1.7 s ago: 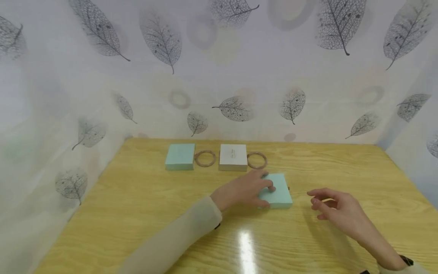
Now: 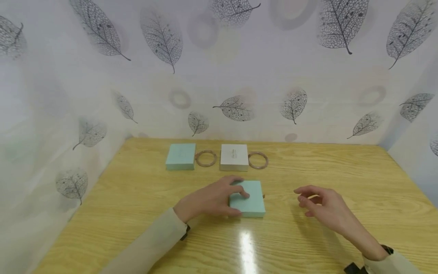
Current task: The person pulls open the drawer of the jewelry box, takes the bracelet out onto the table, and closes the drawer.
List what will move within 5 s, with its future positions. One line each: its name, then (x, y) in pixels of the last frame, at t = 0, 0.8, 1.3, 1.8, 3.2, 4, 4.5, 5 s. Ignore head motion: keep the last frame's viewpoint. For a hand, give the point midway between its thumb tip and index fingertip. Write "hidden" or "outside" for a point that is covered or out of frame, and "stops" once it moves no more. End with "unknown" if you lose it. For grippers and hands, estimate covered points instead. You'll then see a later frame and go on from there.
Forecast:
mint green jewelry box: (247, 198) (239, 196) (235, 194) stops
left hand: (244, 208) (236, 206) (232, 204) (232, 203) (236, 203) stops
right hand: (296, 196) (283, 196) (280, 196) (274, 195) (249, 192) (250, 193) (251, 192) (252, 189)

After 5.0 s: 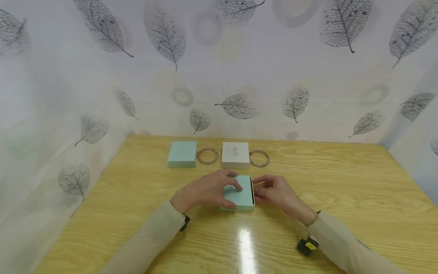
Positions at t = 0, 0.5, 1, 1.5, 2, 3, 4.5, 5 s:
right hand: (253, 187) (254, 188) (255, 188) (254, 188) (255, 188) (258, 189) (261, 188) (262, 188)

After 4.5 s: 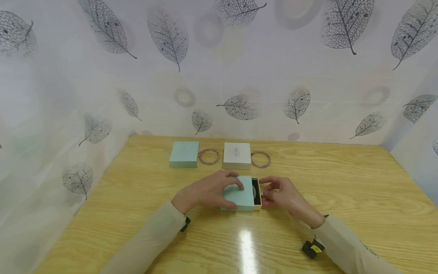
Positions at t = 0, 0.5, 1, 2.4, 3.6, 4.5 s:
right hand: (262, 189) (263, 189) (265, 189) (268, 190) (272, 190) (275, 190)

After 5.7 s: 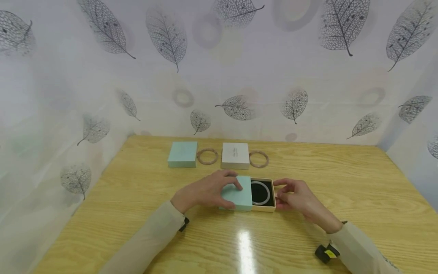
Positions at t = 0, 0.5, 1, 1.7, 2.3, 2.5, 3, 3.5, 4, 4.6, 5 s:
pale translucent bangle bracelet: (259, 193) (259, 193) (259, 193) (259, 193) (259, 193) (259, 193) (259, 193) (266, 194) (269, 193) stops
right hand: (276, 191) (277, 191) (279, 191) (282, 192) (286, 189) (287, 185) (275, 190) (275, 189) (273, 184) (273, 185) (277, 185)

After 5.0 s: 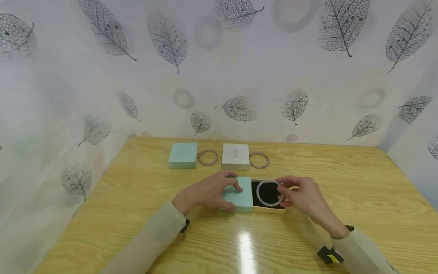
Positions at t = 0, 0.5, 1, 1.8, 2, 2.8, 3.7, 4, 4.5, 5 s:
pale translucent bangle bracelet: (270, 193) (282, 182) (298, 176) (310, 175) (312, 175) (321, 167) stops
right hand: (277, 186) (293, 176) (309, 173) (319, 172) (321, 171) (331, 166) stops

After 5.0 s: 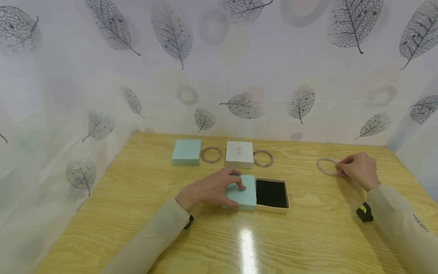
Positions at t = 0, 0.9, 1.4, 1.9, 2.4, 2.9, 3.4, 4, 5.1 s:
right hand: (339, 166) (309, 175) (290, 191) (288, 192) (285, 190) (284, 188) (284, 189) (284, 189) (280, 190)

